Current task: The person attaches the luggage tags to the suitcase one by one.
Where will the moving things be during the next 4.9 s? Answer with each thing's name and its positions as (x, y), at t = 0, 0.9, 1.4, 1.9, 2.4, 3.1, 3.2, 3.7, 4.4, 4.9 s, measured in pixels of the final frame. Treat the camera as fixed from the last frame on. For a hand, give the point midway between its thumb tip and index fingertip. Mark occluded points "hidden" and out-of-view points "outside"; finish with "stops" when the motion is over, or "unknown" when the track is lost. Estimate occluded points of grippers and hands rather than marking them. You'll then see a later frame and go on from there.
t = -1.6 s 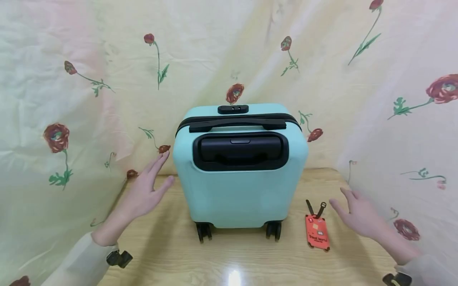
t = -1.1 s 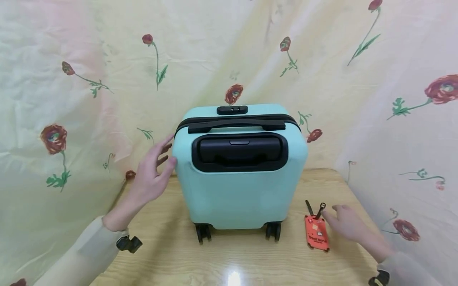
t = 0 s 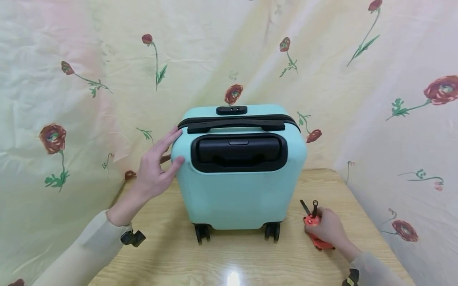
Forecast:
orange luggage tag with black strap: (317, 234) (333, 200) (344, 183) (351, 172) (348, 161) (321, 164) (315, 166) (305, 160) (299, 157) (280, 149)
left hand: (191, 144) (190, 145) (190, 144) (190, 144) (190, 144) (190, 143) (190, 145) (191, 144) (190, 144) (211, 112)
right hand: (317, 222) (335, 190) (345, 172) (353, 161) (347, 148) (317, 152) (310, 154) (298, 142) (289, 141) (275, 138)

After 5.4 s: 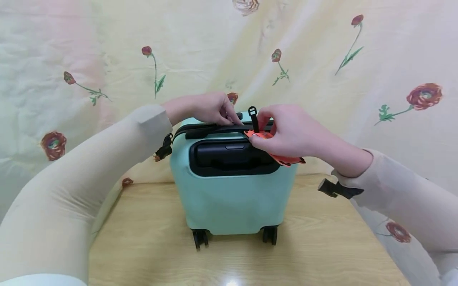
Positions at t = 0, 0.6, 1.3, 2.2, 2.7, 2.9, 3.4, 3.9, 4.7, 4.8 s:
orange luggage tag with black strap: (276, 152) (257, 162) (244, 151) (247, 153) (249, 154) (249, 155) (250, 155) (240, 151) stops
left hand: (244, 125) (239, 123) (247, 113) (247, 118) (249, 118) stops
right hand: (264, 136) (259, 135) (255, 111) (251, 118) (249, 117) (252, 118) (252, 115) (256, 111) (255, 105) (256, 104)

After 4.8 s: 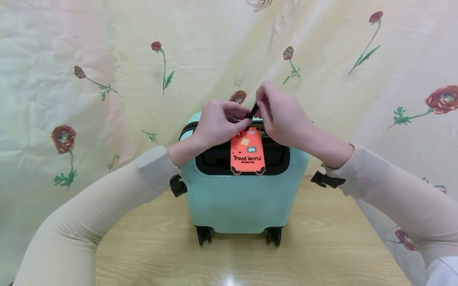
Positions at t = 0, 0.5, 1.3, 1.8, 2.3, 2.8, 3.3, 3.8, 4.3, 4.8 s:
right hand: (266, 102) (264, 103) (259, 122) (258, 120) (256, 119) (258, 120) (256, 123) (256, 124) (258, 124) (252, 123)

